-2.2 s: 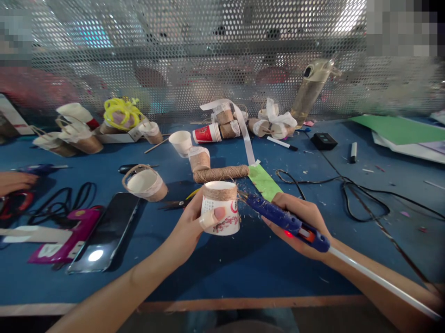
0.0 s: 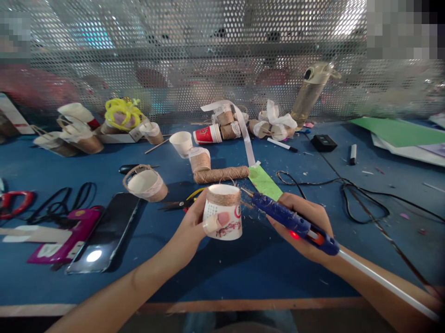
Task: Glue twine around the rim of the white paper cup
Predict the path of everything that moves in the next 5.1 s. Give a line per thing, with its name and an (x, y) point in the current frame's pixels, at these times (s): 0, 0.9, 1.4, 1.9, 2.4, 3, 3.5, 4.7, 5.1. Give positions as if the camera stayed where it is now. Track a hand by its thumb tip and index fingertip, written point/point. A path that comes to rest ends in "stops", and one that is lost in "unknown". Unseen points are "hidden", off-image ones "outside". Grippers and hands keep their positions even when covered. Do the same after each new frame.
white paper cup with red print: (223, 213) (223, 212) (223, 211) (211, 199) (219, 210) (222, 214) stops
blue hot glue gun: (293, 222) (292, 224) (291, 225) (296, 232) (300, 231) (297, 242) (295, 239) (295, 238) (295, 235)
left hand: (226, 215)/(227, 195) (226, 214)/(227, 196) (227, 213)/(228, 193) (213, 199)/(215, 181) (220, 211)/(226, 193) (224, 216)/(230, 195) (224, 217)/(229, 193) (222, 219)/(230, 192) (218, 222)/(228, 195)
right hand: (274, 222)/(283, 224) (273, 225)/(283, 225) (273, 225)/(282, 225) (275, 228)/(285, 228) (276, 226)/(289, 227) (276, 230)/(292, 237) (276, 232)/(292, 235) stops

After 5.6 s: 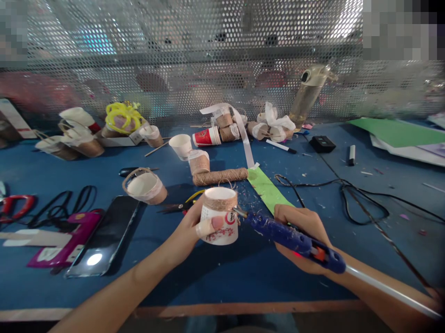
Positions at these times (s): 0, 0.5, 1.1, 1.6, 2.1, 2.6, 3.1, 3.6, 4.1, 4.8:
blue hot glue gun: (294, 240) (293, 241) (292, 242) (292, 246) (291, 249) (292, 245) stops
left hand: (220, 220)/(227, 205) (220, 218)/(227, 201) (223, 219)/(228, 197) (228, 217)/(230, 200) (233, 222)/(235, 203) (228, 217)/(231, 199) (222, 217)/(229, 197) stops

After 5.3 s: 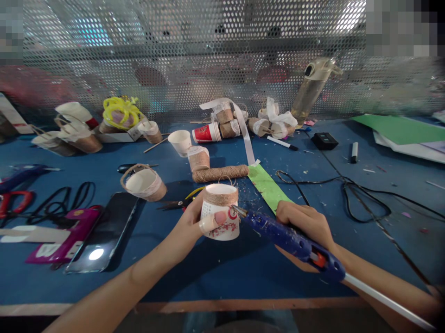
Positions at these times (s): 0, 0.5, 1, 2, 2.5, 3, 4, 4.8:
right hand: (277, 228)/(293, 236) (277, 237)/(294, 238) (278, 234)/(292, 237) (282, 248)/(293, 237) (281, 248)/(292, 236) (280, 247)/(291, 237) (281, 247)/(291, 237) (282, 242)/(291, 238)

